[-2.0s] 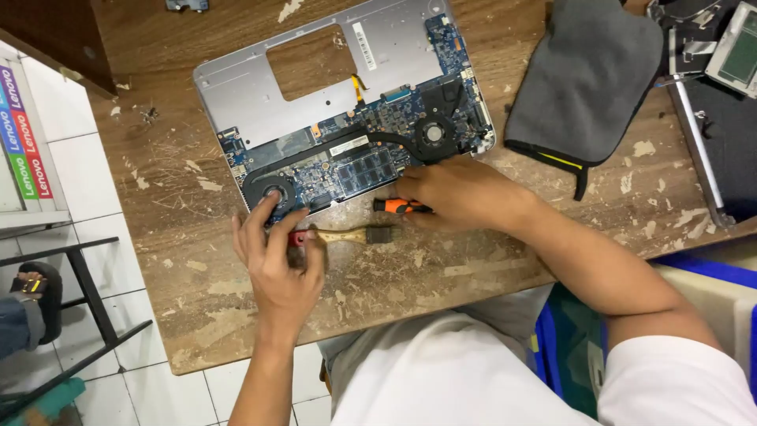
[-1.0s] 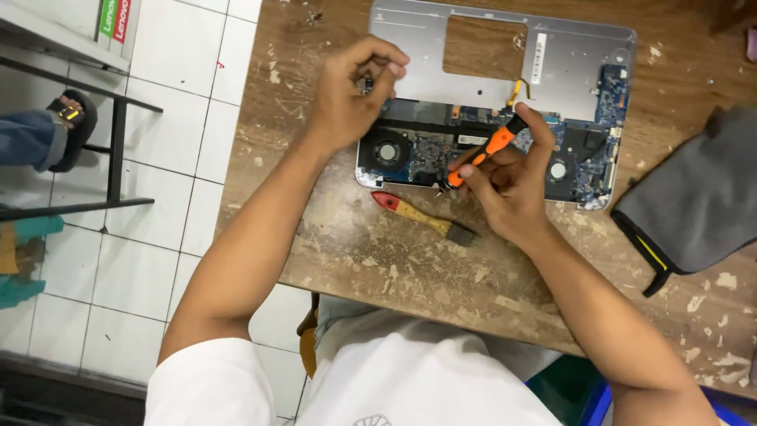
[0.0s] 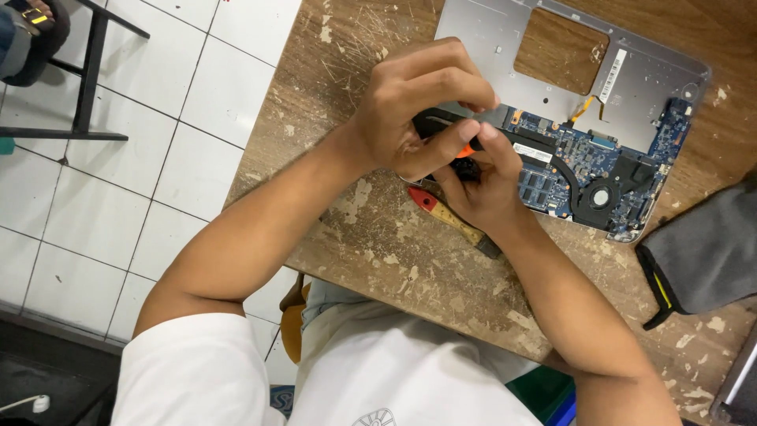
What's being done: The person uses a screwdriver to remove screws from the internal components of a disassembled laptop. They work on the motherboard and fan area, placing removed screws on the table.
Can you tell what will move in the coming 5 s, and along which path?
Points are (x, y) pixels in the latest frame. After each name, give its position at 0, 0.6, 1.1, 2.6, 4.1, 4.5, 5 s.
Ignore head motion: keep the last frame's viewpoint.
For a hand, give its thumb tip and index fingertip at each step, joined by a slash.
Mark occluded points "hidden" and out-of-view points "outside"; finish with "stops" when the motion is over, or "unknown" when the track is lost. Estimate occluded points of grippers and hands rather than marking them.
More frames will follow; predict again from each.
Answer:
orange and black screwdriver: (464, 150) (433, 156) (432, 163) (438, 163) (422, 176) (417, 169) (413, 167)
left hand: (476, 124)/(492, 109) (478, 162)/(484, 150) (432, 173)/(432, 130) (440, 162)/(463, 159) (462, 190)/(472, 182) (444, 183)/(434, 167) (450, 181)/(442, 171)
right hand: (436, 159)/(487, 132) (426, 166)/(434, 152) (418, 170)/(439, 140) (404, 173)/(428, 157) (423, 170)/(422, 150) (413, 182)/(396, 163) (414, 163)/(413, 154)

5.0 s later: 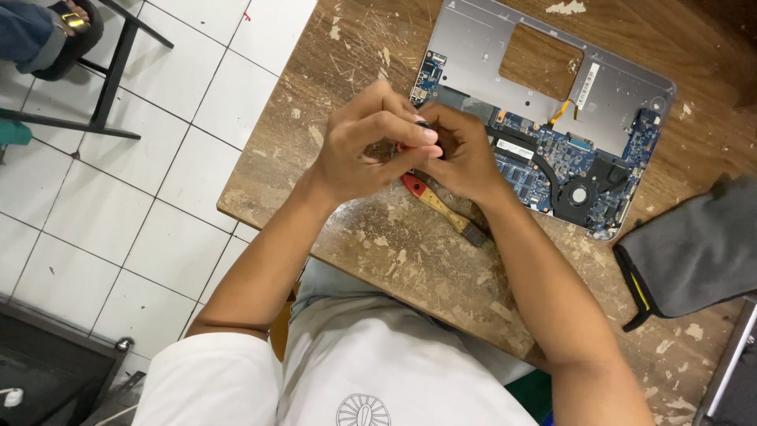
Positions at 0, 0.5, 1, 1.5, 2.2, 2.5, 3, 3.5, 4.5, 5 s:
orange and black screwdriver: (405, 143) (411, 139) (408, 136) (411, 134) (406, 135) (409, 137) (407, 135) (415, 132) stops
left hand: (435, 154)/(428, 141) (437, 157)/(427, 129) (431, 161)/(418, 122) (410, 147)/(422, 126) (433, 156)/(411, 119) (428, 141)/(416, 126) (429, 141)/(421, 124) (436, 142)/(431, 118) (426, 134)/(429, 113) (431, 136)/(429, 111)
right hand: (406, 143)/(405, 137) (410, 147)/(400, 141) (412, 144)/(401, 141) (413, 141)/(394, 128) (412, 143)/(411, 141) (406, 143)/(407, 135) (394, 156)/(413, 138) (397, 146)/(406, 128) (400, 147)/(408, 130) (410, 138)/(408, 130)

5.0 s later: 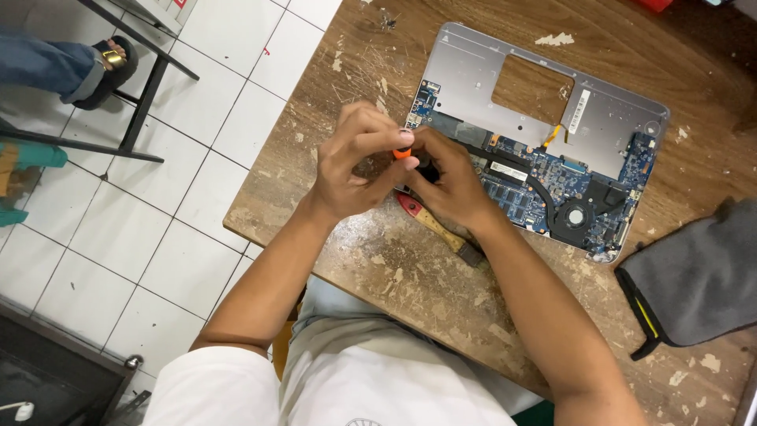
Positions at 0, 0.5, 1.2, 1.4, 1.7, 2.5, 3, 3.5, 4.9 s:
orange and black screwdriver: (401, 154) (399, 155) (395, 157) (397, 156) (397, 155) (399, 153) (399, 149) (407, 153) (411, 141)
left hand: (415, 163)/(412, 139) (413, 163)/(410, 146) (413, 162)/(408, 143) (412, 164)/(416, 143) (395, 165)/(413, 143) (414, 161)/(412, 140) (406, 162)/(411, 134) (418, 152)/(425, 159) (410, 153)/(410, 143)
right hand: (397, 164)/(397, 156) (392, 170)/(401, 157) (389, 171)/(389, 162) (384, 174)/(386, 152) (389, 168)/(386, 161) (398, 160)/(399, 156) (392, 167)/(391, 165) (395, 173)/(399, 170) (417, 163)/(404, 162)

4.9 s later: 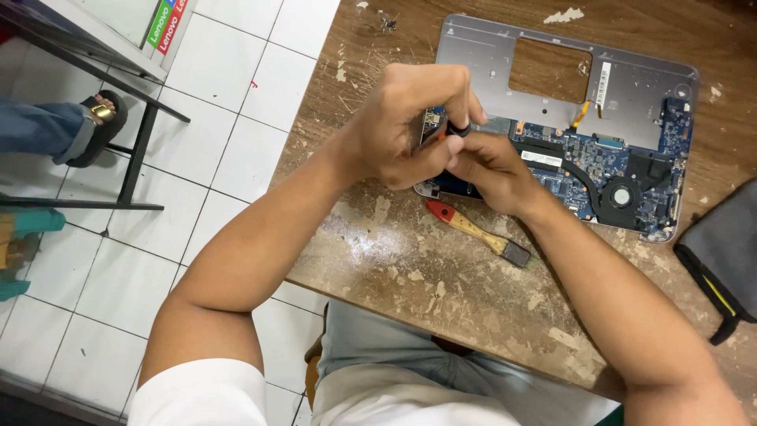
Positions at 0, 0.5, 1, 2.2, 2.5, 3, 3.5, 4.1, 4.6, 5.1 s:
orange and black screwdriver: (445, 135) (441, 139) (437, 141) (449, 145) (443, 140) (459, 130) (440, 139) (447, 139) (486, 130) (510, 146)
left hand: (460, 142)/(450, 135) (476, 138)/(459, 134) (468, 138)/(446, 136) (446, 135)/(457, 135) (434, 136)/(444, 134) (448, 115)/(484, 88) (452, 124)/(449, 129) (411, 127)/(428, 119) (437, 209)/(423, 188) (437, 212)/(431, 207)
right hand: (448, 160)/(432, 163) (446, 159)/(427, 157) (445, 165)/(432, 164) (436, 162)/(436, 149) (432, 179)/(424, 153) (438, 153)/(445, 137) (433, 165)/(435, 147) (430, 166)/(433, 141) (453, 155)/(473, 133) (475, 171)/(494, 140)

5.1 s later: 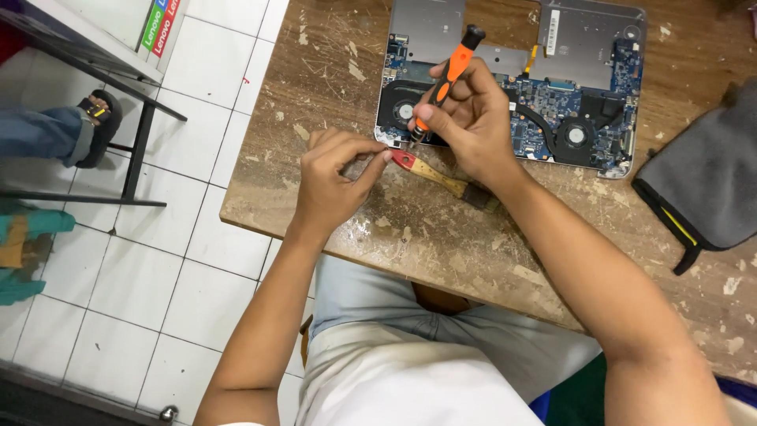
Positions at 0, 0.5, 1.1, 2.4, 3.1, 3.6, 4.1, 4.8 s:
orange and black screwdriver: (447, 83) (486, 153) (472, 165) stops
left hand: (392, 156)/(386, 153) (382, 137)/(380, 137) (349, 18)/(340, 23) (342, 13)/(343, 8) (342, 9)/(343, 20) (335, 16)/(343, 16) (327, 19)/(340, 14) outside/(334, 17)
right hand: (418, 110)/(433, 79) (467, 160)/(469, 145) (465, 171)/(462, 156) stops

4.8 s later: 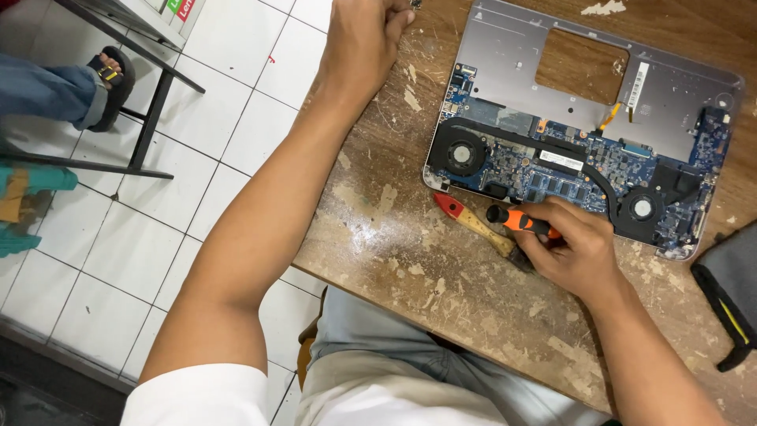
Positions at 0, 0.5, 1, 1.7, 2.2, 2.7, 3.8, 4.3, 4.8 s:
orange and black screwdriver: (528, 222) (535, 218) (572, 185) (544, 223) (536, 254) (536, 224) (510, 233) (503, 233) (495, 222)
small wooden brush with red tip: (481, 231) (481, 231) (481, 231) (481, 127) (534, 61) hidden (463, 79) stops
open silver laptop chassis with motherboard: (584, 128) (584, 128) (584, 128) (584, 128) (540, 187) (537, 184) (535, 193) stops
left hand: (410, 10)/(403, 33) (420, 8)/(424, 3) (502, 243)/(518, 192) (474, 134)/(466, 120) (532, 66)/(516, 57) (545, 92)/(537, 89) (547, 124)/(544, 119) (551, 123)/(547, 123) (554, 123)/(546, 127)
right hand: (519, 223)/(521, 212) (523, 215)/(528, 209) (562, 196)/(570, 190) (532, 230)/(538, 220) (524, 263)/(530, 253) (528, 240)/(539, 230) (475, 244)/(536, 214) (463, 244)/(523, 211) (461, 236)/(505, 196)

